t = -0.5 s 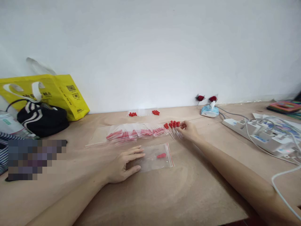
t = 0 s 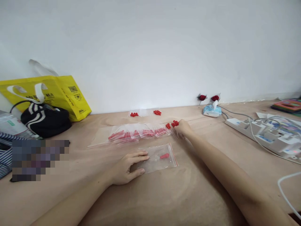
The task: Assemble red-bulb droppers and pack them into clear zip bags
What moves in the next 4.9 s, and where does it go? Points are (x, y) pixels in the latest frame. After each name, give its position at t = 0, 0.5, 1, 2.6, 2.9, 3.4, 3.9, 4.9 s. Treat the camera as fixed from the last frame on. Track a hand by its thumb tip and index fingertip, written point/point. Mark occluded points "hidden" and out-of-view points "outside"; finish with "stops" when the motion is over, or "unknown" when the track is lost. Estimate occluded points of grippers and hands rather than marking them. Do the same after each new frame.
red-bulb dropper: (185, 132) (184, 136) (173, 147) (164, 157) (164, 157) (164, 157) hidden hidden
red-bulb dropper: hidden (183, 128) (183, 128) (180, 125) (188, 131) (183, 139) (168, 154) (163, 153)
clear zip bag: (158, 158) (161, 158) (163, 159) stops
right hand: (173, 127)/(175, 128) (181, 137)/(185, 123) (178, 141)/(179, 138) (173, 123)/(173, 122) (187, 127)/(186, 129) (183, 136)/(188, 134) (173, 151)/(173, 150) (179, 126)/(182, 127)

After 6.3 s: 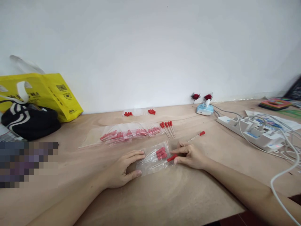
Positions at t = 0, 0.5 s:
red-bulb dropper: (168, 161) (171, 189)
red-bulb dropper: (197, 136) (198, 143)
right hand: (174, 158)/(172, 155) (199, 145)/(201, 144)

